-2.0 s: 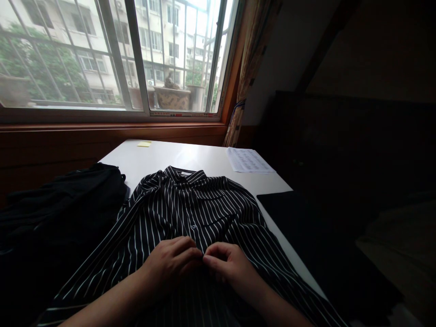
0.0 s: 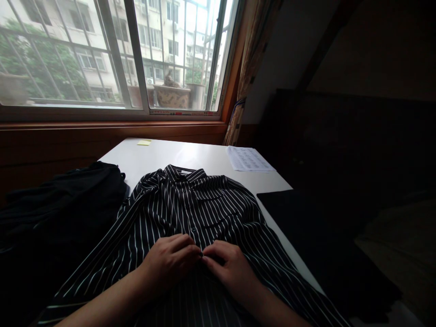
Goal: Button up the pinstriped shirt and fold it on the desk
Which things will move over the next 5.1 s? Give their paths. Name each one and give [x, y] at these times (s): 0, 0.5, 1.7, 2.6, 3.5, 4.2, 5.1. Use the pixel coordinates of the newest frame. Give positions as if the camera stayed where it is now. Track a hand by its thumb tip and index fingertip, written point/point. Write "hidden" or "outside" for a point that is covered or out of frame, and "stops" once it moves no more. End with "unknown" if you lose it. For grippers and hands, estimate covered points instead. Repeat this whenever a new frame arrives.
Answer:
left hand: [197, 256]/[201, 254] [195, 255]/[199, 256] [198, 259]/[202, 254] [198, 256]/[197, 255] [195, 253]/[198, 254] [196, 255]/[198, 257] [191, 246]/[195, 249]
right hand: [202, 258]/[200, 261] [202, 260]/[200, 261] [204, 257]/[206, 260] [202, 259]/[201, 257] [205, 258]/[201, 256] [204, 258]/[201, 259] [209, 249]/[205, 248]

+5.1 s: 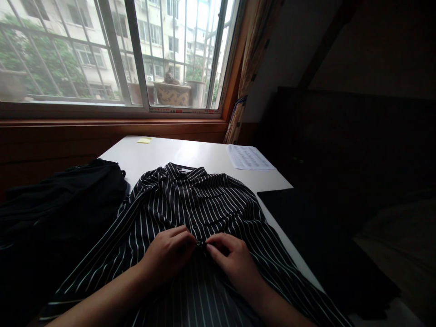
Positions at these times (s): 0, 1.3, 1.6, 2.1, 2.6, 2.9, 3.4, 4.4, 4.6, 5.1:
left hand: [191, 243]/[195, 246] [183, 220]/[184, 222] [180, 215]/[181, 217] [190, 248]/[184, 241] [186, 233]/[189, 222] [195, 243]/[197, 237] [189, 278]/[194, 269] [191, 260]/[193, 260] [189, 260]/[196, 257] [192, 261]/[196, 259]
right hand: [210, 247]/[205, 246] [216, 280]/[215, 262] [206, 269]/[202, 256] [216, 238]/[215, 246] [219, 233]/[215, 239] [219, 234]/[214, 238] [222, 231]/[219, 235] [219, 234]/[216, 234] [216, 237]/[213, 238] [207, 254]/[201, 255]

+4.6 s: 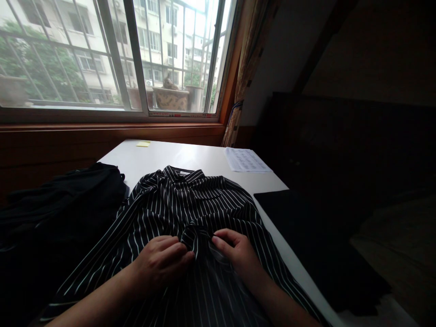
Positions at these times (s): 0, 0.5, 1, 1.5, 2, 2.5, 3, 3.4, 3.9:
left hand: [187, 259]/[193, 257] [189, 260]/[193, 258] [189, 259]/[189, 265] [189, 261]/[186, 272] [190, 260]/[193, 263] [190, 258]/[193, 261] [189, 259]/[190, 265] [189, 260]/[188, 267] [188, 264]/[188, 270]
right hand: [212, 237]/[210, 238] [203, 253]/[198, 254] [201, 255]/[195, 253] [200, 255]/[195, 251] [200, 256]/[194, 252] [203, 253]/[197, 249] [201, 253]/[196, 251] [204, 251]/[196, 256] [201, 255]/[196, 257]

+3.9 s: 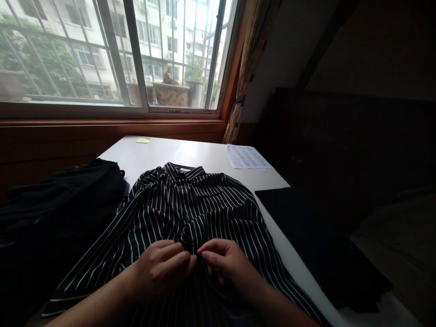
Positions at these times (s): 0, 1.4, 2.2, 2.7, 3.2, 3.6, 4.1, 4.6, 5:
right hand: [202, 252]/[197, 254] [202, 259]/[201, 257] [206, 266]/[199, 263] [206, 267]/[199, 263] [207, 266]/[199, 264] [206, 266]/[202, 264] stops

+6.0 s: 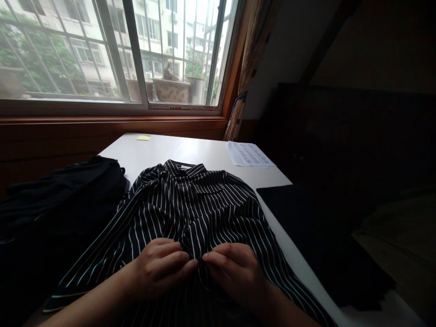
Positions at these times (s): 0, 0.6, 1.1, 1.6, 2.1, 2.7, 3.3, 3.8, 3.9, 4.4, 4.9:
left hand: [189, 267]/[195, 264] [189, 265]/[195, 266] [190, 261]/[186, 274] [190, 264]/[185, 274] [191, 263]/[187, 271] [190, 254]/[198, 241] [184, 238]/[190, 236] [184, 237]/[185, 243] [184, 237]/[188, 238] [193, 252]/[201, 244] [190, 252]/[197, 248]
right hand: [209, 263]/[204, 260] [209, 260]/[205, 259] [204, 269]/[200, 259] [205, 268]/[205, 263] [204, 267]/[206, 263] [206, 254]/[206, 255] [203, 262]/[207, 254] [207, 261]/[208, 263] [209, 260]/[208, 261] [215, 260]/[206, 256] [208, 265]/[207, 256]

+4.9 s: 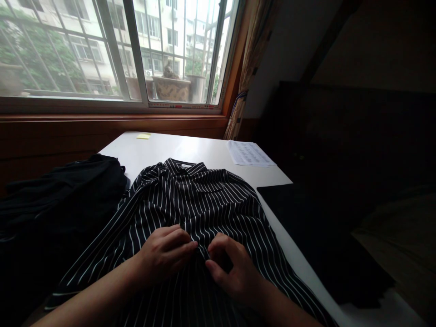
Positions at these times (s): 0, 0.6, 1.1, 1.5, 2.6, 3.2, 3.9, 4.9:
left hand: [191, 251]/[198, 246] [191, 258]/[199, 253] [193, 258]/[199, 254] [191, 263]/[199, 260] [193, 256]/[199, 250] [193, 256]/[198, 253] stops
right hand: [208, 263]/[208, 254] [205, 260]/[202, 262] [207, 260]/[203, 261] [206, 260]/[204, 261] [206, 258]/[204, 258] [204, 260]/[204, 255] [206, 259]/[204, 261] [210, 246]/[208, 249]

